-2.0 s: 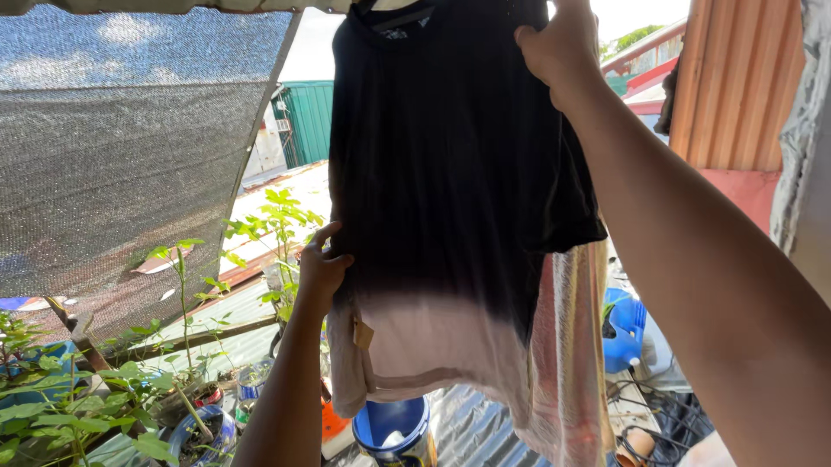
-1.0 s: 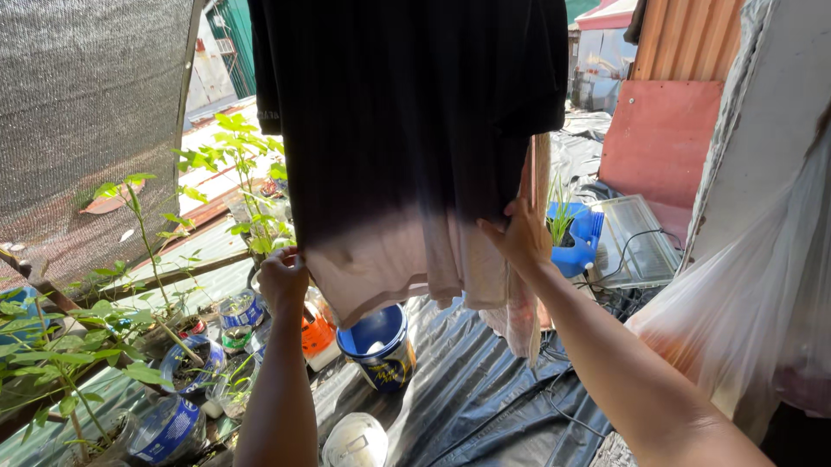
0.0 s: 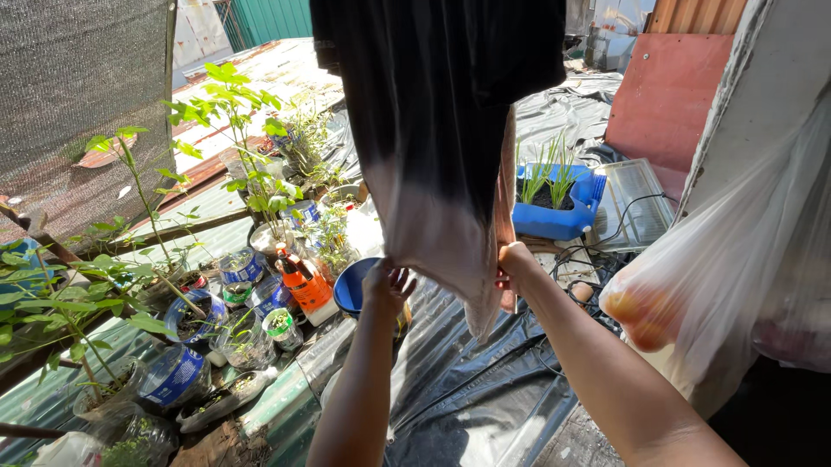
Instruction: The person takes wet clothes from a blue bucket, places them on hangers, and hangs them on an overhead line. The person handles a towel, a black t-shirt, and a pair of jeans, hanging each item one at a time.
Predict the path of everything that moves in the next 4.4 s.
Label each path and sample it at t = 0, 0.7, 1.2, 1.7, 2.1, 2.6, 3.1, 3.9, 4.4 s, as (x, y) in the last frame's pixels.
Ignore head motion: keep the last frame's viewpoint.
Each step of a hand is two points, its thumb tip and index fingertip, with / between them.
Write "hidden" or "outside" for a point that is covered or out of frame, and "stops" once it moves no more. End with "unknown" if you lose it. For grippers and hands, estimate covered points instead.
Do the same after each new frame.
black t-shirt with pale hem: (435, 123) (407, 179) stops
left hand: (392, 260)/(395, 262) (367, 291)/(334, 295) (412, 345)/(346, 301) outside/(470, 426) outside outside outside outside outside
right hand: (491, 251)/(482, 254) (522, 260)/(513, 266) (520, 310)/(506, 305) (623, 466)/(603, 430) outside outside outside outside outside

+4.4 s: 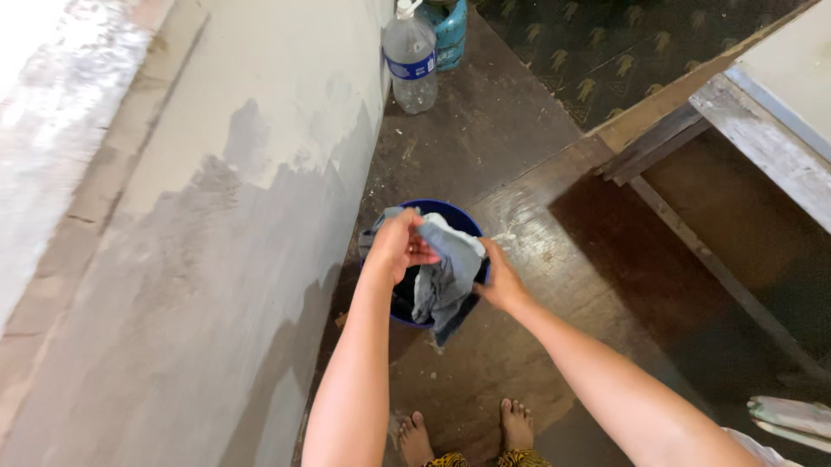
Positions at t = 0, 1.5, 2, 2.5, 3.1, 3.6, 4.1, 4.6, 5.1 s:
dark inside-out jeans: (441, 270) (388, 297) (393, 253) (340, 283) (351, 235) (365, 338) (254, 376) (222, 382) (215, 347)
left hand: (417, 218)/(423, 231) (397, 342)/(257, 221) (265, 260)/(275, 233) outside (83, 156)/(125, 156) outside outside outside outside
right hand: (472, 286)/(478, 240) (418, 138)/(398, 144) outside outside (662, 9)/(650, 25) unknown

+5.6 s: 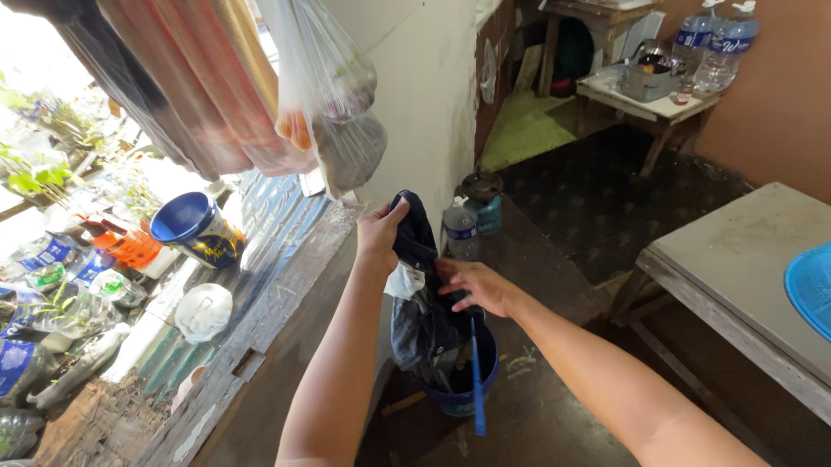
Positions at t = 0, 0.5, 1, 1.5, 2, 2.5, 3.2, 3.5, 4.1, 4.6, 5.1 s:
dark inside-out jeans: (422, 305) (440, 300) (446, 282) (416, 308) (407, 306) (411, 305) (426, 316) (435, 314) (410, 298) (417, 286) (425, 282)
blue plastic hanger: (475, 363) (493, 342) (513, 328) (500, 219) (492, 208) (504, 179) (494, 194) (448, 158) (399, 118) (394, 189) (395, 188)
left hand: (405, 201)/(408, 201) (409, 192)/(414, 192) (402, 177)/(405, 173) (383, 208)/(388, 207) (381, 214)/(384, 213) (390, 221)/(392, 217) (414, 223)/(418, 212) (390, 186)/(404, 199) (285, 161)/(307, 177) (253, 200)/(277, 220) (266, 202)/(284, 224)
right hand: (452, 278)/(439, 256) (492, 318)/(502, 280) (502, 295)/(499, 276) (528, 208)/(523, 203) (516, 188)/(514, 186) (525, 140)/(518, 137) (513, 148)/(505, 150) (464, 198)/(494, 158) (507, 252)/(497, 249) (514, 232)/(505, 223) (530, 210)/(526, 209)

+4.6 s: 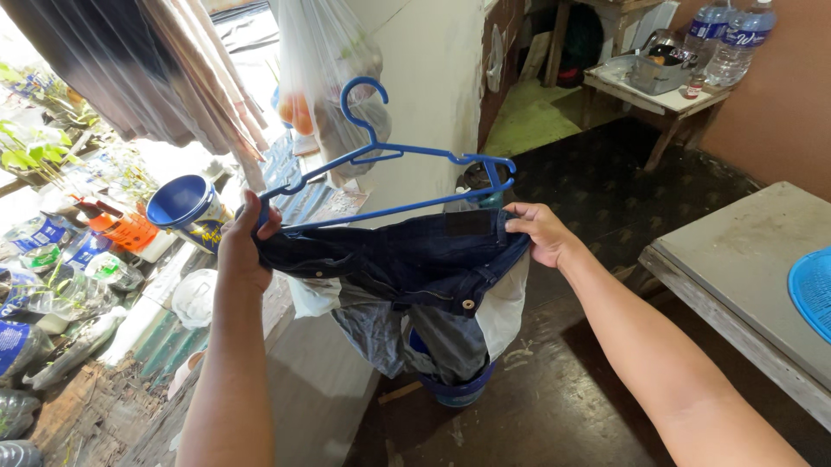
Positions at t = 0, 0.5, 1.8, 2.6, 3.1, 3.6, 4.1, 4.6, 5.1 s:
dark inside-out jeans: (409, 279) (417, 275) (421, 282) (464, 278) (457, 290) (448, 274) (464, 288) (463, 295) (407, 240)
blue plastic hanger: (387, 182) (388, 181) (416, 191) (448, 178) (431, 189) (453, 165) (434, 192) (453, 189) (384, 104)
left hand: (246, 190)/(270, 212) (259, 194)/(277, 216) (307, 186)/(317, 206) (397, 258)/(391, 241) (405, 256)/(398, 238) (426, 258)/(434, 243) (339, 221)/(322, 205) (378, 228)/(385, 236) (290, 133)/(303, 142)
right hand: (506, 226)/(497, 217) (522, 204)/(517, 204) (487, 202)/(487, 196) (508, 171)/(525, 170) (482, 188)/(494, 184) (498, 167)/(511, 168) (494, 174)/(508, 169) (512, 169)/(518, 166) (489, 223)/(524, 182)

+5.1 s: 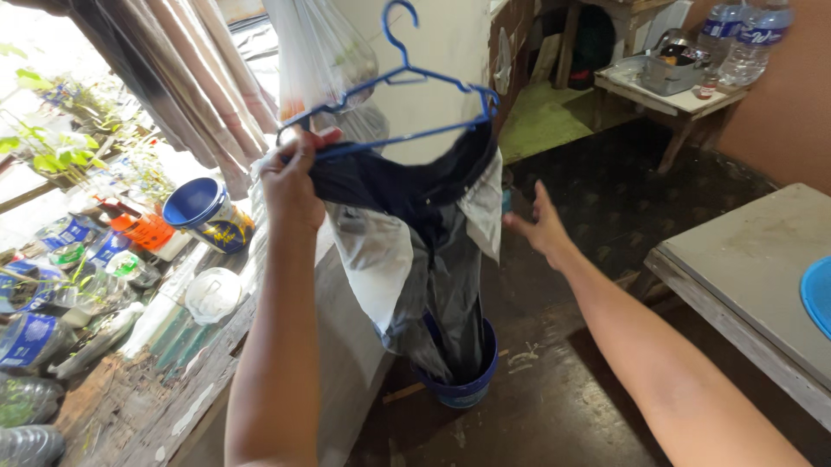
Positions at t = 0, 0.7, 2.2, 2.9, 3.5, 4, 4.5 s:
dark inside-out jeans: (415, 240) (350, 209) outside outside outside outside outside
blue plastic hanger: (396, 104) (234, 58) outside hidden hidden hidden hidden
left hand: (303, 132)/(316, 140) (129, 101)/(153, 102) outside unknown
right hand: (502, 224)/(540, 183) (394, 263)/(407, 249) outside outside outside outside outside

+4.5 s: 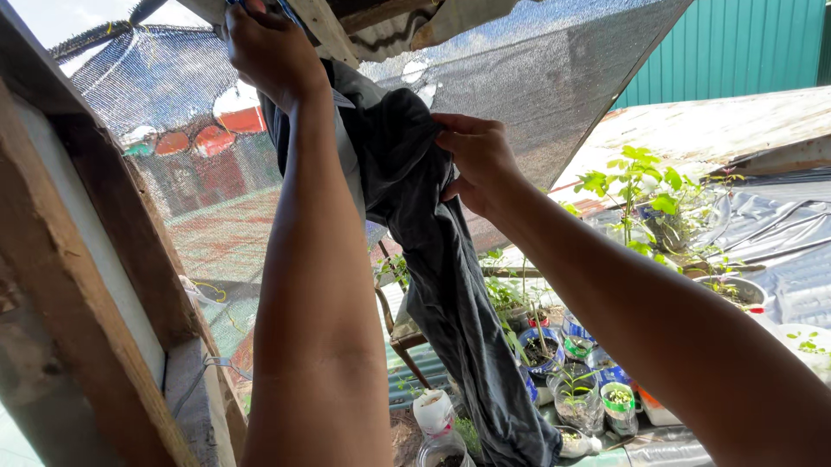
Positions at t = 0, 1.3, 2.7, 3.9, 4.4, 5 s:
dark inside-out jeans: (415, 208) (449, 303) (379, 300) (310, 308) (304, 297) (302, 301)
left hand: (256, 16)/(256, 14) (431, 364)/(405, 350) (445, 443)/(394, 435) (421, 331)/(423, 329) (533, 425)/(537, 424) (495, 430)/(488, 421)
right hand: (441, 132)/(428, 121) (504, 288)/(502, 284) (541, 442)/(535, 435) (527, 403)/(519, 398) (549, 422)/(541, 416) (562, 418)/(562, 414)

